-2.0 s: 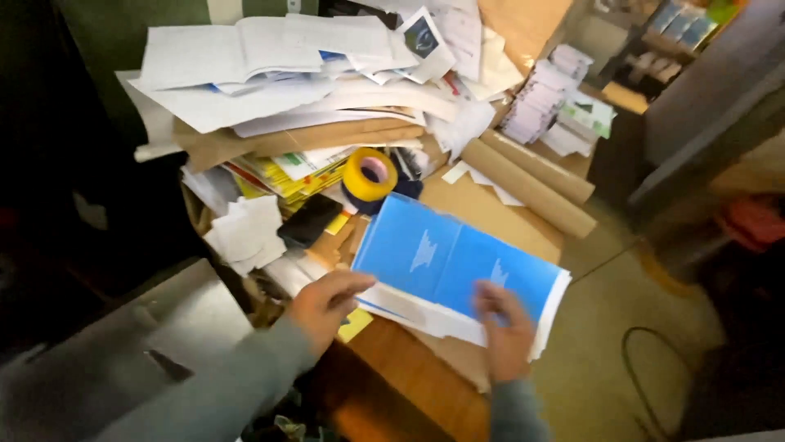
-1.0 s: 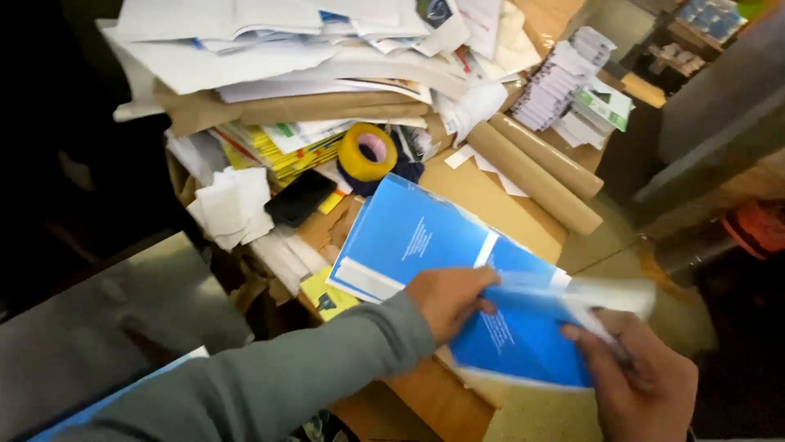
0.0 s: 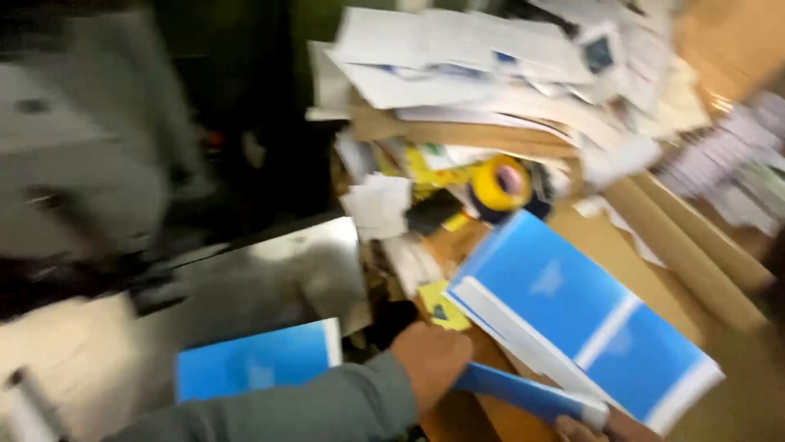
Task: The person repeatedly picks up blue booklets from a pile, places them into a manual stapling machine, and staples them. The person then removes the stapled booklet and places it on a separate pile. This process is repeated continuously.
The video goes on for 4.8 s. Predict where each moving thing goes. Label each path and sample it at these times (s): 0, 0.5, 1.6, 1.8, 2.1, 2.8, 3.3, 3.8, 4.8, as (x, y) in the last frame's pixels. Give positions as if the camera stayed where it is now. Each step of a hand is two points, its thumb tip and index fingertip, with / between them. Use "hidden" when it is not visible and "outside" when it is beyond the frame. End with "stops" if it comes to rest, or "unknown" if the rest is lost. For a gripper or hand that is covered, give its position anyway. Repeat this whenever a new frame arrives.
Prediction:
blue booklet with white edge: (258, 366) (258, 366) (258, 366) (258, 366) (258, 366) (258, 366) (258, 366) (152, 430) outside
blue booklet with white edge: (521, 393) (363, 363) (188, 319) (74, 363) (75, 357) (144, 329) (126, 346) (176, 431) outside
left hand: (456, 358)/(450, 357) (303, 362)/(276, 360) (125, 318)/(126, 316) (0, 337)/(2, 339) outside (104, 328)/(79, 326) (135, 409)/(112, 416) (152, 403)/(154, 373) outside

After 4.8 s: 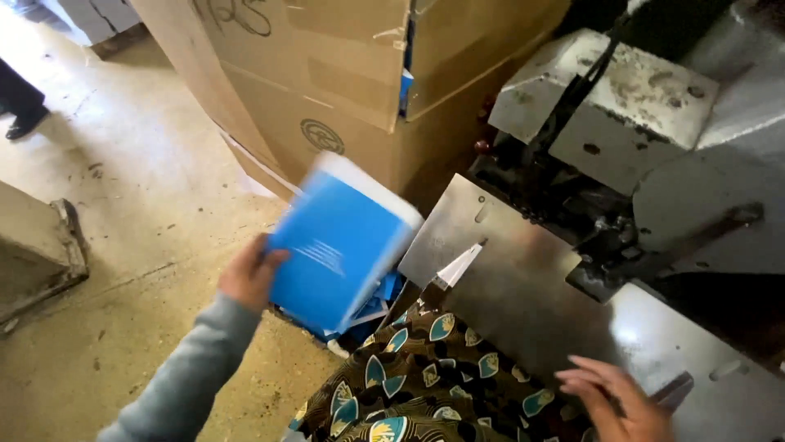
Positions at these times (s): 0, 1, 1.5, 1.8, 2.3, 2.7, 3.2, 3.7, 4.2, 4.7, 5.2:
blue booklet with white edge: (337, 246) hidden hidden hidden hidden hidden hidden hidden (368, 267) stops
blue booklet with white edge: outside outside outside outside outside outside outside outside outside outside (623, 337)
left hand: (288, 258)/(281, 250) outside outside outside outside outside outside outside outside (752, 353)/(713, 362) (555, 289)/(553, 285)
right hand: (572, 377)/(563, 356) outside outside outside outside outside outside outside outside outside (729, 378)/(745, 379)

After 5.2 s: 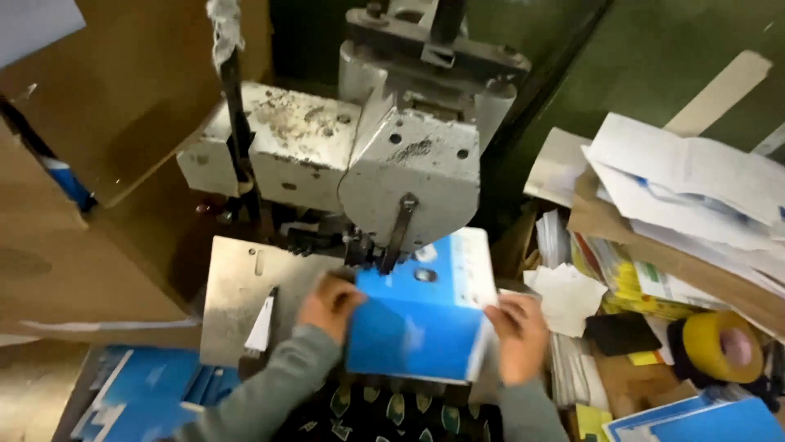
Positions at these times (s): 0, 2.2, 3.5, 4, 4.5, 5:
blue booklet with white edge: (420, 313) (403, 388) stops
blue booklet with white edge: outside outside outside outside outside (587, 319)
left hand: (360, 299)/(359, 295) (550, 423)/(581, 429) outside outside outside (480, 303)/(482, 319)
right hand: (487, 307)/(497, 301) outside outside outside outside (670, 381)/(667, 372)

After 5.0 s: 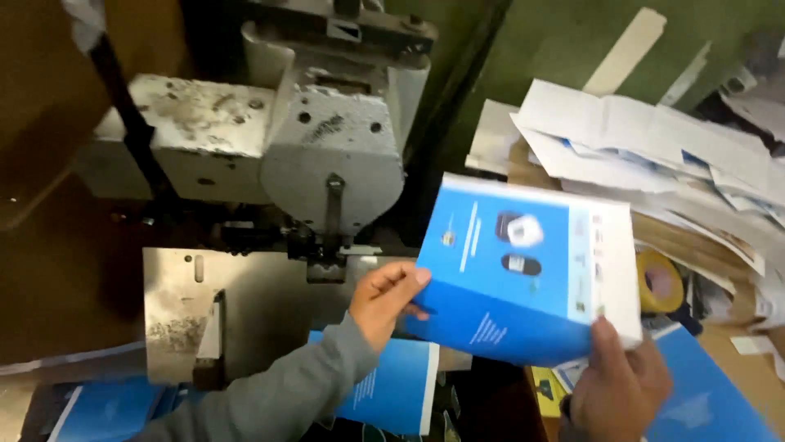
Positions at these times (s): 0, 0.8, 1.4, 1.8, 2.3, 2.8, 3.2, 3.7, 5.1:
blue booklet with white edge: (521, 276) (313, 310) (293, 300) (345, 300) (336, 344) (348, 384) stops
blue booklet with white edge: (693, 399) (693, 399) (693, 399) (693, 399) (693, 399) (693, 399) (717, 420) outside (527, 431)
left hand: (423, 277)/(427, 292) (253, 274)/(247, 275) (245, 275)/(225, 273) (298, 293)/(288, 267) (286, 381)/(273, 380) (521, 379)/(536, 377) (619, 382)/(649, 375) (733, 410)/(781, 376) (451, 394)/(432, 375)
right hand: (595, 320)/(593, 313) (381, 266)/(385, 262) (359, 255)/(360, 258) (361, 259)/(359, 259) (365, 340)/(359, 323) (489, 380)/(487, 373) outside outside outside

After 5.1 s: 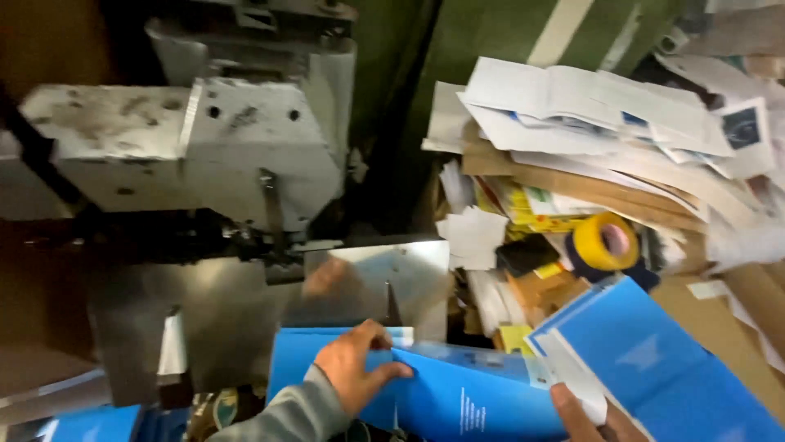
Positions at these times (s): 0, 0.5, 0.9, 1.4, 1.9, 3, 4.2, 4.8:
blue booklet with white edge: (485, 393) (447, 251) (374, 293) (257, 310) stops
left hand: (411, 368)/(393, 353) (352, 257)/(355, 273) (303, 286)/(299, 289) (172, 271)/(168, 275) (178, 274)/(165, 276) (172, 274)/(164, 280) (167, 283)/(165, 285) (168, 280)/(160, 294)
right hand: (547, 408)/(534, 398) (523, 301)/(503, 268) (419, 266)/(433, 257) (307, 252)/(311, 252) (307, 263)/(314, 249) (304, 268)/(321, 254) stops

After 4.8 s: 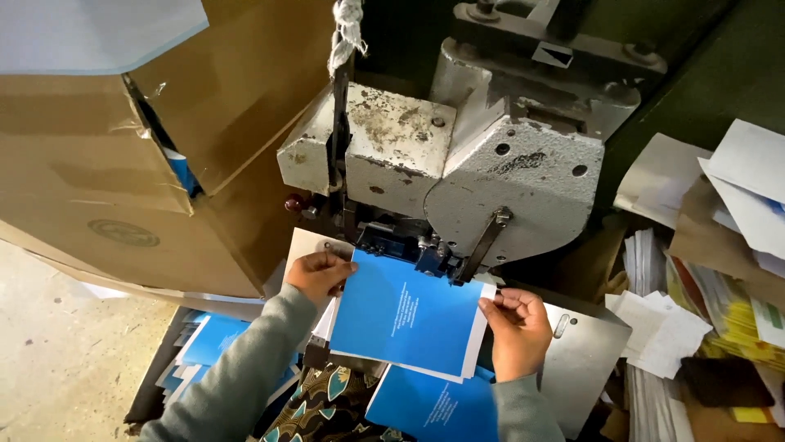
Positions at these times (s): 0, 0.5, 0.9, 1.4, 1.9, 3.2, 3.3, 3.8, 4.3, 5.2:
blue booklet with white edge: (407, 313) (409, 313) (410, 313) (410, 312) (412, 312) (409, 313) (409, 321) (529, 379) outside outside
left hand: (356, 265)/(347, 275) (356, 267)/(348, 275) (354, 270)/(353, 270) (356, 270)/(334, 271) (360, 271)/(348, 265) (358, 269)/(355, 261) (358, 278)/(355, 273) outside/(514, 385) outside outside
right hand: (480, 301)/(500, 293) (481, 301)/(503, 293) (483, 302)/(502, 294) (483, 303)/(502, 293) (486, 303)/(505, 294) (476, 305)/(502, 294) (478, 310)/(501, 299) outside outside outside

